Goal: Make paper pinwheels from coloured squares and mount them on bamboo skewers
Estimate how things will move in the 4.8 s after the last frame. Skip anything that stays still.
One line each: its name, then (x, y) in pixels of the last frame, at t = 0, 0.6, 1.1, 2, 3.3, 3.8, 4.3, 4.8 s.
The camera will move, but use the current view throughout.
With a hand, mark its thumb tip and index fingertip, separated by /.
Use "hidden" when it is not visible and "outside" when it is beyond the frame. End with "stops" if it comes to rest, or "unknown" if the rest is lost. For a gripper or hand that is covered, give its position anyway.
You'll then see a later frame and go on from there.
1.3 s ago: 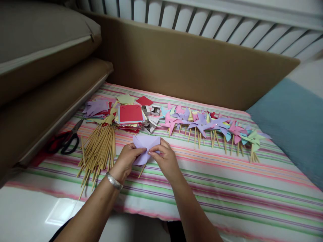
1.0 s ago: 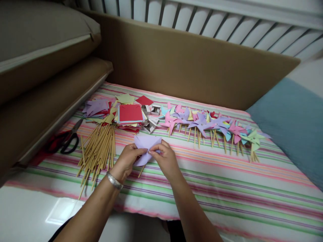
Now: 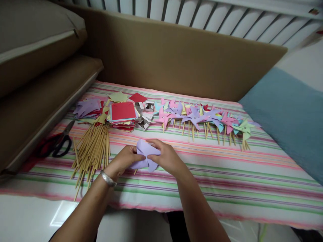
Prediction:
lavender paper pinwheel: (146, 156) (151, 149) (150, 146) (133, 140) (142, 148) (144, 146) (148, 146) (158, 141)
left hand: (147, 157)/(147, 157) (145, 147)/(147, 146) (151, 148)/(151, 144) (134, 140)/(133, 136) (146, 149)/(146, 147) (144, 147)/(144, 145) (147, 147)/(147, 145) (151, 151)/(147, 148)
right hand: (151, 155)/(147, 140) (153, 151)/(151, 136) (152, 145)/(153, 135) (150, 148)/(142, 144) (146, 150)/(146, 148) (151, 143)/(156, 133) (150, 147)/(154, 134) (159, 140)/(162, 133)

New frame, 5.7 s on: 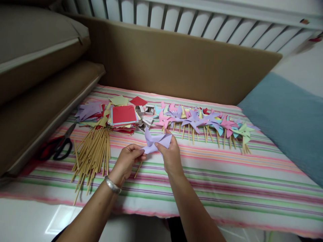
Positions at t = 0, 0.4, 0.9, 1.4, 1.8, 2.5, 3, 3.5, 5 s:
lavender paper pinwheel: (155, 143) (156, 143) (156, 142) (153, 144) (147, 145) (142, 148) (145, 152) (145, 152) (139, 148)
left hand: (146, 149)/(142, 151) (146, 150)/(142, 151) (144, 147)/(142, 146) (150, 149)/(148, 145) (147, 146)/(146, 145) (143, 146)/(142, 144) (148, 150)/(146, 148) (146, 150)/(146, 149) (141, 149)/(141, 147)
right hand: (156, 142)/(166, 129) (156, 142)/(165, 130) (157, 141)/(166, 131) (155, 142)/(163, 134) (148, 144)/(156, 136) (148, 145)/(148, 142) (146, 151)/(149, 154) (146, 150)/(148, 153) (142, 152)/(141, 152)

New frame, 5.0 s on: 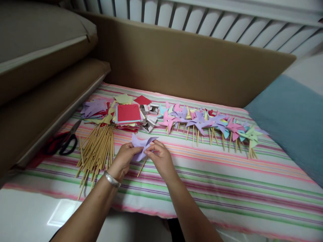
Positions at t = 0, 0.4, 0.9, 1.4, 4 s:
lavender paper pinwheel: (143, 147) (144, 148) (143, 150) (128, 137) (107, 135)
left hand: (145, 148)/(145, 146) (147, 149)/(146, 148) (149, 152)/(149, 149) (131, 138)/(129, 137) (106, 138)/(106, 134)
right hand: (146, 151)/(145, 151) (147, 151)/(146, 151) (149, 152)/(148, 152) (154, 148)/(153, 151) unknown

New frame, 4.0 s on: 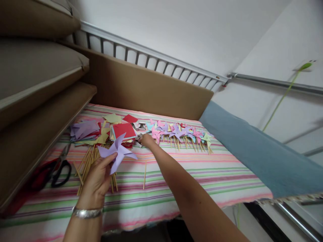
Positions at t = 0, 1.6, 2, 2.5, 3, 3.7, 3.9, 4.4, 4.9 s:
lavender paper pinwheel: (118, 152) (145, 155) (143, 152) (145, 153) (153, 155) (154, 157) (154, 157) (155, 158) (157, 159)
left hand: (117, 155)/(118, 151) (145, 156)/(145, 154) (143, 154)/(143, 152) (146, 154)/(146, 153) (155, 155)/(152, 153) (158, 156)/(155, 154) (158, 156)/(156, 154) (158, 157)/(156, 155) (161, 158)/(159, 156)

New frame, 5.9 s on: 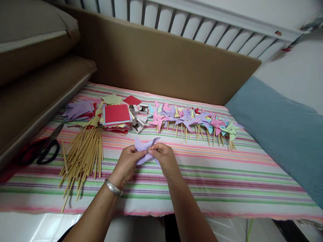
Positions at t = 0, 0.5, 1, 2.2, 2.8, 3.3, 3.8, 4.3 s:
lavender paper pinwheel: (146, 150) (146, 150) (145, 150) (122, 136) (130, 136) (146, 152) (158, 159) (155, 156)
bamboo skewer: (133, 171) (133, 171) (133, 171) (146, 158) (159, 157) (160, 147) (157, 149) (157, 147)
small pin: hidden hidden hidden (123, 135) (131, 135) hidden hidden hidden
left hand: (150, 151)/(149, 147) (149, 151)/(148, 148) (150, 150)/(149, 147) (124, 137)/(121, 134) (132, 137)/(129, 134) (147, 153)/(144, 150) (156, 156)/(157, 156) (152, 152)/(153, 151)
right hand: (149, 151)/(150, 151) (148, 151)/(150, 151) (148, 151)/(149, 149) (147, 148)/(146, 147) (164, 152)/(157, 146) (159, 147)/(157, 147) (157, 150)/(156, 150) (155, 149)/(155, 150)

